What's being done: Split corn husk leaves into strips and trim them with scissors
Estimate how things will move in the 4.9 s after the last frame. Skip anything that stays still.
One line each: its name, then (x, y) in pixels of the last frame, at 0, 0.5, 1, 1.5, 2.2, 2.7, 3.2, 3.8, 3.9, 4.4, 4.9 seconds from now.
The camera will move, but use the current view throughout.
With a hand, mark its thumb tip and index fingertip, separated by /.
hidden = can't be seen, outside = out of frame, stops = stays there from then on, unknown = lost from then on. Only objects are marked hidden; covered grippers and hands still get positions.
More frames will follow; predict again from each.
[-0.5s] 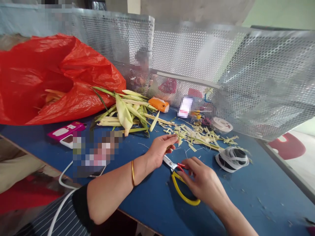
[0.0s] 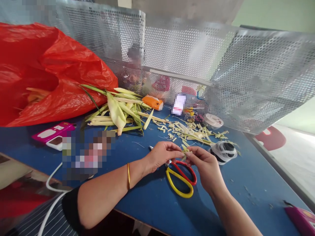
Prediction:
small folded corn husk piece: (185, 151) (185, 152) (185, 151) (184, 151) (184, 151) (186, 152) (185, 147) (182, 147) (182, 148) (182, 154) (178, 148)
left hand: (185, 155)/(182, 154) (186, 160)/(182, 156) (186, 155)/(181, 160) (185, 156)/(182, 161) (186, 148)/(183, 160) (188, 155)/(185, 154) (183, 149)/(182, 150) (187, 151)/(182, 150) (187, 152)/(182, 150) (191, 159)/(185, 159) (185, 149)/(180, 147)
right hand: (184, 152)/(184, 151) (186, 150)/(187, 152) (185, 151)/(186, 153) (184, 152)/(185, 153) (189, 152)/(187, 147) (188, 150)/(189, 147) (185, 150)/(185, 153) (190, 149)/(188, 151) (191, 148)/(189, 148) (187, 151)/(186, 153) (183, 151)/(182, 157)

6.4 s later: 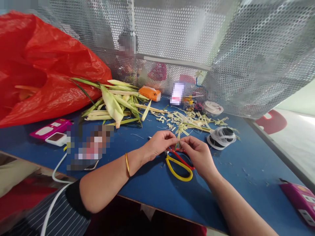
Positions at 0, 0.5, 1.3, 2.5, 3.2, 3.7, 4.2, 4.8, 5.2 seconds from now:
left hand: (184, 139)/(176, 142) (182, 142)/(178, 143) (184, 141)/(178, 142) (184, 141)/(176, 142) (180, 138)/(175, 141) (182, 142)/(175, 145) (181, 139)/(176, 145) (179, 140)/(175, 144) (177, 138)/(175, 141)
right hand: (179, 141)/(180, 146) (181, 138)/(181, 143) (178, 143)/(181, 150) (179, 144)/(181, 150) (177, 146)/(179, 150) (180, 145)/(181, 150) (181, 144)/(182, 151) (180, 146)/(180, 155) (181, 145)/(181, 151)

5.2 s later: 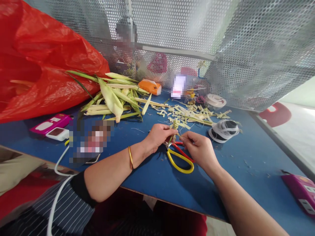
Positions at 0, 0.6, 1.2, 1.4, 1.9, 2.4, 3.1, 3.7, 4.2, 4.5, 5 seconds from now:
small folded corn husk piece: (174, 128) (170, 124) (181, 133) (183, 135) (184, 136) (181, 128) (234, 105) (233, 122) hidden hidden hidden
pile of husk scraps: (192, 114) (192, 114) (192, 114) (192, 114) (192, 114) (192, 114) (192, 114) (192, 114) (190, 111) (186, 112) (186, 112)
left hand: (178, 131)/(176, 135) (173, 126)/(172, 130) (182, 138)/(178, 145) (182, 141)/(180, 147) (187, 138)/(182, 146) (186, 133)/(182, 137) (179, 128)/(179, 129) (179, 132)/(181, 135) (155, 108)/(157, 112) (154, 109)/(157, 113) (159, 113)/(162, 117)
right hand: (182, 138)/(182, 144) (186, 134)/(187, 141) (182, 132)/(185, 126) (182, 132)/(185, 130) (184, 131)/(187, 129) (191, 125)/(190, 125) (233, 111)/(230, 114) (246, 117)/(243, 117) (175, 124)/(170, 125) (166, 127)/(164, 126) (149, 120)/(145, 113)

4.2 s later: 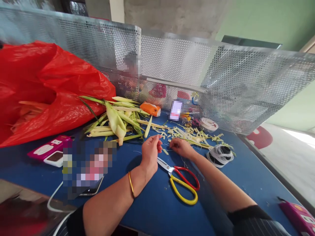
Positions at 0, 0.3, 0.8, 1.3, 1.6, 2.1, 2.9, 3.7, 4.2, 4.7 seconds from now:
left hand: (161, 134)/(161, 137) (160, 135)/(161, 137) (164, 139)/(166, 142) (165, 138)/(167, 141) (166, 140)/(168, 143) (170, 144)/(171, 146) (165, 139)/(166, 141) (189, 191)/(185, 188) (185, 183)/(181, 180) (184, 177)/(181, 178)
right hand: (176, 146)/(172, 147) (168, 150)/(166, 149) (151, 142)/(147, 134) (169, 150)/(164, 142) (178, 138)/(174, 136) (188, 141)/(184, 141) (178, 145)/(173, 139) (184, 160)/(187, 164) (194, 150)/(188, 146) (201, 141)/(203, 137)

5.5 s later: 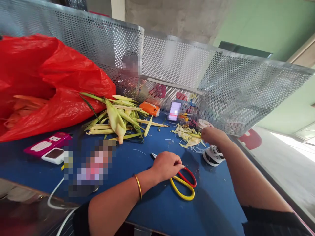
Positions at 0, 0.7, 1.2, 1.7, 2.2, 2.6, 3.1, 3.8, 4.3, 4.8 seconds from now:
scissors with red and yellow handles: (178, 177) (178, 177) (178, 177) (178, 177) (178, 177) (178, 177) (178, 177) (178, 177) (174, 172) (190, 157)
long narrow green husk leaf: (197, 136) (171, 146) (226, 132) (246, 131) (183, 143) (178, 143) (180, 151) (178, 154) (168, 141) (162, 136)
left hand: (183, 166)/(181, 169) (174, 143)/(172, 149) (165, 130)/(167, 134) (191, 149)/(193, 146) (185, 148)/(183, 152) (177, 144)/(176, 149) (182, 149)/(180, 148) (179, 151)/(178, 154) (166, 139)/(166, 145) (162, 134)/(161, 139)
right hand: (201, 133)/(200, 134) (175, 155)/(176, 163) (218, 142)/(213, 148) (231, 140)/(226, 144) (184, 151)/(186, 159) (181, 156)/(182, 161) (187, 153)/(186, 156) (185, 152)/(185, 157) (186, 182)/(175, 167) (181, 160)/(182, 150)

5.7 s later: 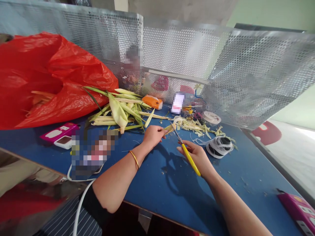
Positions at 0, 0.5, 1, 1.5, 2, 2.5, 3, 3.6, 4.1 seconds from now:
scissors with red and yellow handles: (186, 150) (186, 148) (177, 160) (177, 160) (177, 160) (177, 160) (177, 160) (177, 160) (174, 158)
long narrow green husk leaf: (164, 131) (164, 131) (169, 137) (173, 153) (175, 156) (169, 162) (165, 168) stops
wide pale yellow husk leaf: hidden hidden hidden (186, 125) (226, 94) (210, 109) (183, 130) (174, 126) (170, 124)
left hand: (167, 130)/(167, 136) (167, 129)/(165, 135) (173, 136)/(171, 140) (180, 155)/(178, 154) (183, 160)/(178, 158) (174, 168)/(175, 163) (180, 134)/(176, 132) (171, 131)/(168, 136) (168, 127)/(164, 133)
right hand: (176, 149)/(176, 145) (180, 145)/(181, 144) (185, 146)/(183, 147) (195, 123)/(193, 124) (230, 98)/(227, 97) (218, 110)/(218, 110) (191, 130)/(191, 130) (191, 118)/(195, 118) (183, 166)/(174, 151)

